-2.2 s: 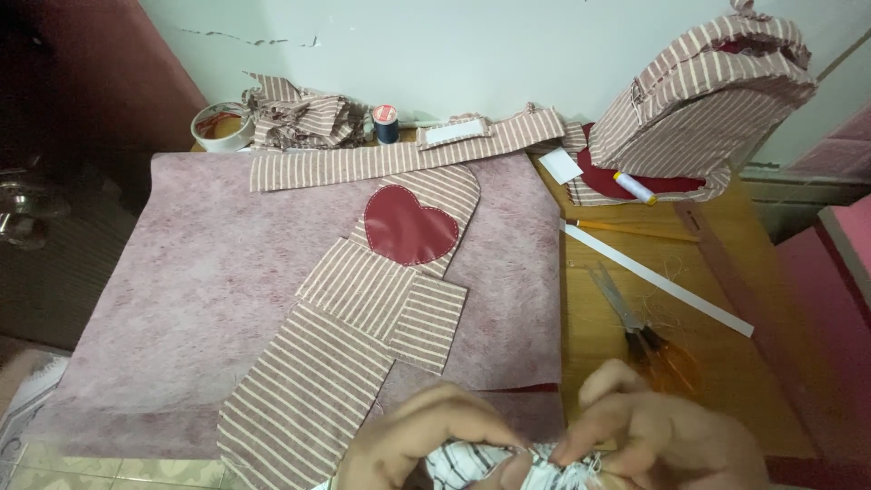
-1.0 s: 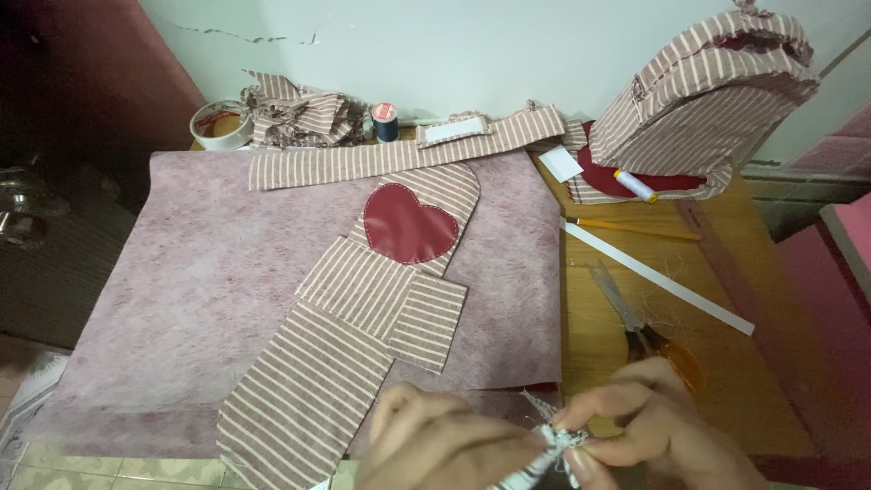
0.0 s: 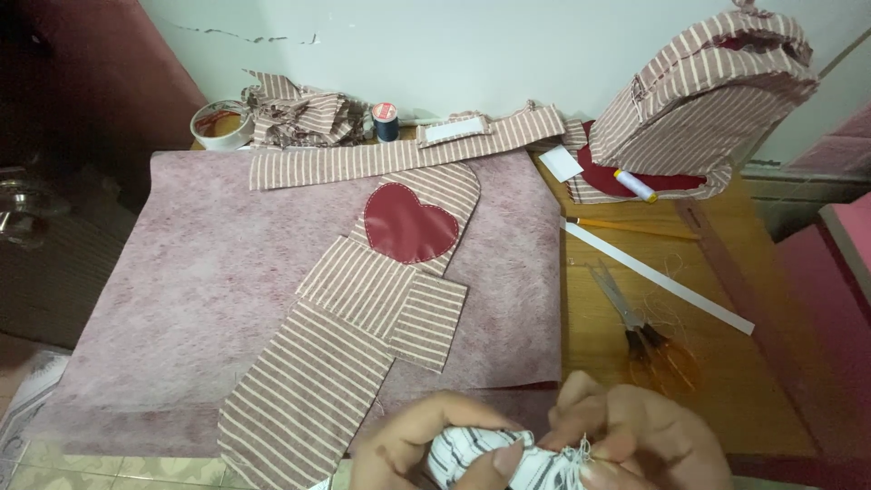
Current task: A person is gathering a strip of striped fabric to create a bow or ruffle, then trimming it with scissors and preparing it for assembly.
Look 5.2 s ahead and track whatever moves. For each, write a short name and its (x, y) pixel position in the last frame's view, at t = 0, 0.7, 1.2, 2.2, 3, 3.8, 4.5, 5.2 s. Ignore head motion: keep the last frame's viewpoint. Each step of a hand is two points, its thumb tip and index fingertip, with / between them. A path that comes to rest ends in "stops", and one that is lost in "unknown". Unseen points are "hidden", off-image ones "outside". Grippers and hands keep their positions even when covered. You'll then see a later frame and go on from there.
white fabric strip with dark stripes: (520, 460) (528, 460) (521, 458) (539, 433) (524, 459) (549, 456) (527, 447) (538, 451)
left hand: (523, 449)/(516, 438) (511, 472)/(521, 435) (521, 460)/(503, 443) (531, 434)/(505, 413) (502, 477)/(541, 436) (523, 489)/(558, 451) (555, 448)/(546, 435) (512, 478)/(540, 425)
right hand: (579, 470)/(604, 466) (582, 467)/(603, 480) (679, 479)/(637, 484) (616, 444)/(639, 459) (658, 452)/(629, 436) (592, 438)/(612, 470) (586, 458)/(615, 461) (587, 439)/(605, 465)

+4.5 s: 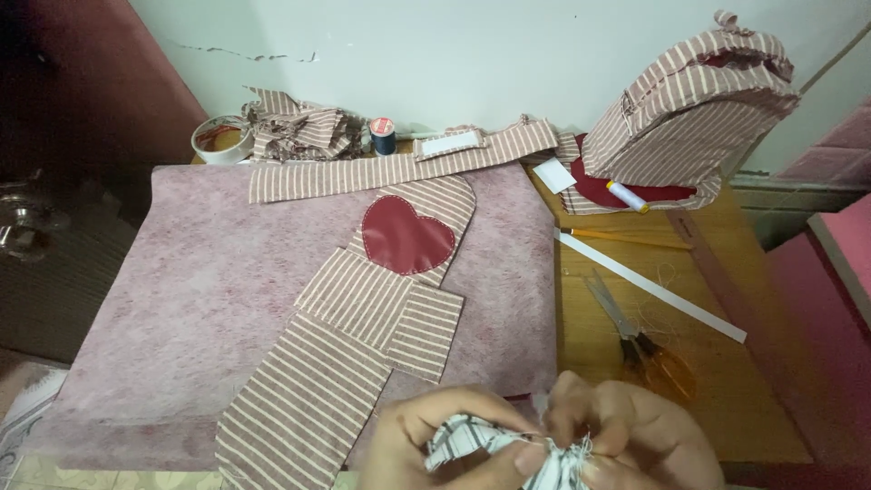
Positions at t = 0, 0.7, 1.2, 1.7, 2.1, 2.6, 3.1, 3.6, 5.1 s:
white fabric strip with dark stripes: (524, 453) (536, 459) (518, 467) (516, 454) (524, 470) (571, 467) (517, 462) (523, 472) (528, 477)
left hand: (550, 454)/(542, 441) (510, 486)/(538, 433) (394, 489)/(508, 430) (542, 446)/(533, 439) (411, 471)/(525, 445) outside/(541, 471) (541, 467)/(532, 442) outside/(531, 442) outside/(530, 446)
right hand: (581, 464)/(610, 466) (583, 446)/(601, 472) (644, 471)/outside (596, 469)/(610, 472) (630, 486)/(612, 472) outside/(623, 487) (639, 485)/(622, 485) outside outside

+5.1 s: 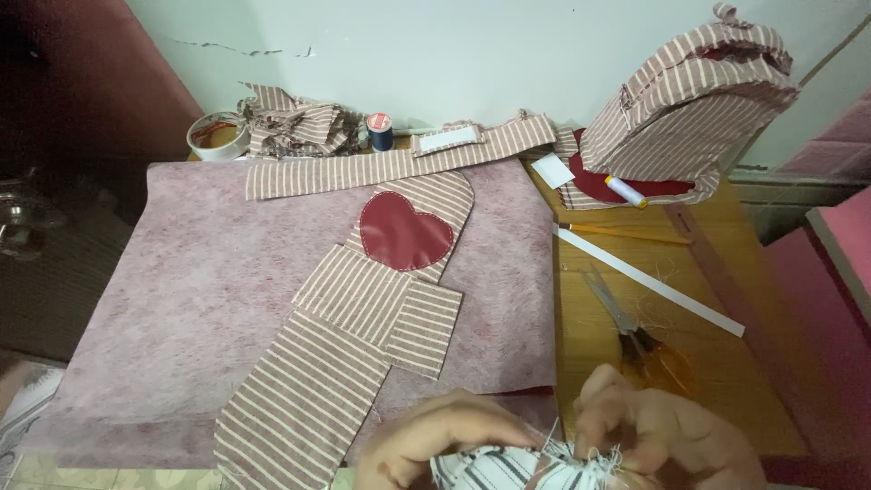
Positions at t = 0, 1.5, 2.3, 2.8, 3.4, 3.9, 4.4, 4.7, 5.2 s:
white fabric strip with dark stripes: (528, 470) (527, 469) (535, 466) (542, 465) outside outside outside outside (583, 472)
sewing needle with white thread: hidden hidden hidden hidden hidden (613, 467) outside outside hidden
left hand: outside/(530, 438) outside/(509, 433) outside/(531, 430) (543, 477)/(532, 437) outside/(565, 464) outside outside outside (588, 470)/(571, 450)
right hand: outside (610, 480)/outside (624, 484)/(618, 478) (619, 485)/outside outside (630, 479)/(647, 443) outside outside outside/(641, 489)

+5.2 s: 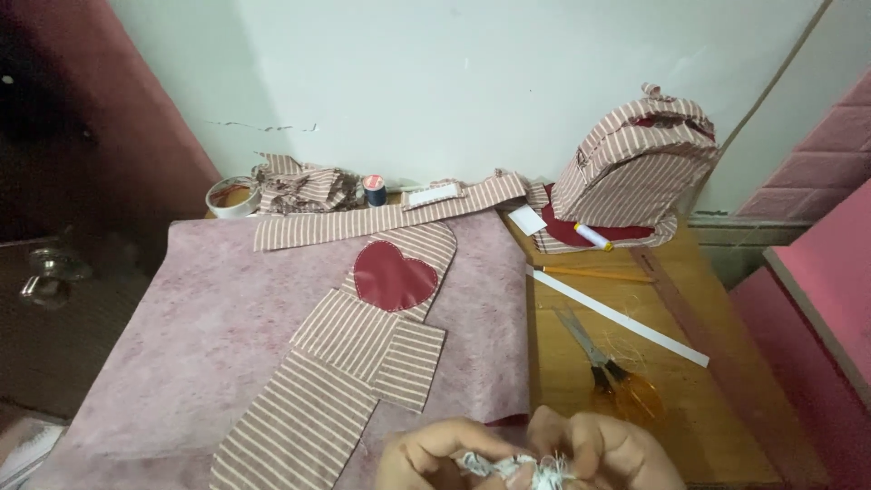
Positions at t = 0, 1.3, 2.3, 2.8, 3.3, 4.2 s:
white fabric strip with dark stripes: (531, 471) (494, 418) (474, 386) (443, 380) (448, 375) (495, 391)
left hand: (534, 469)/(522, 454) (493, 407)/(487, 404) (391, 446)/(445, 403) (421, 412)/(421, 384) (410, 419)/(405, 410) (389, 391)/(373, 406)
right hand: outside/(577, 482) (511, 424)/(503, 391) unknown

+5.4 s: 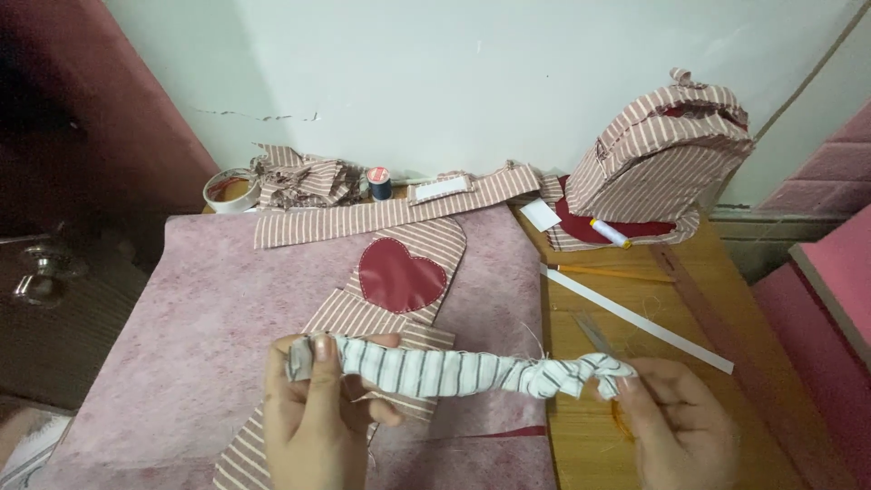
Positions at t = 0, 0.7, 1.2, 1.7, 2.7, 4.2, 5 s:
white fabric strip with dark stripes: (470, 372) (497, 395) (479, 388) (526, 341) (543, 340) (502, 352) (531, 346)
left hand: (326, 343)/(330, 357) (308, 342)/(313, 366) (296, 343)/(293, 362) (344, 344)/(339, 353) (341, 342)/(338, 360) (318, 347)/(310, 359) (338, 354)/(327, 369)
right hand: (624, 376)/(625, 367) (710, 384)/(705, 379) (674, 376)/(693, 334) (709, 341)/(731, 342) (762, 325)/(769, 324) (694, 353)/(704, 321) (734, 327)/(732, 332)

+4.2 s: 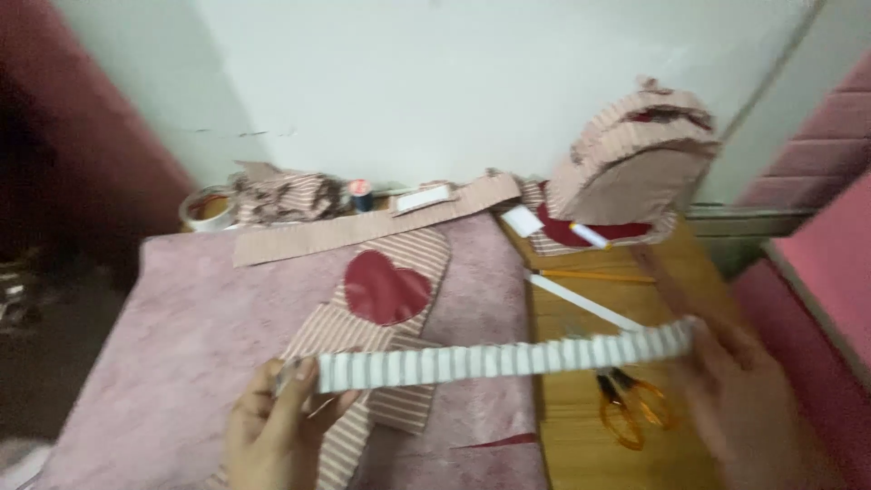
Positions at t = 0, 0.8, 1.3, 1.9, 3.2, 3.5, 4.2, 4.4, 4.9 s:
white fabric strip with dark stripes: (493, 361) (521, 353) (513, 361) (497, 353) (492, 403) (493, 408) (504, 406) (502, 406) (498, 414)
left hand: (307, 365)/(299, 377) (327, 371)/(315, 387) (325, 368)/(321, 384) (311, 361)/(305, 378) (456, 447)/(452, 442) (456, 451)/(448, 446) (460, 464)/(455, 450) (460, 462)/(451, 451) (456, 463)/(447, 449)
right hand: (680, 352)/(689, 320) (718, 325)/(717, 329) (716, 333)/(722, 324) (706, 333)/(726, 327) (497, 438)/(494, 428) (504, 452)/(498, 439) (518, 436)/(519, 422) (520, 433)/(518, 420) (527, 453)/(516, 437)

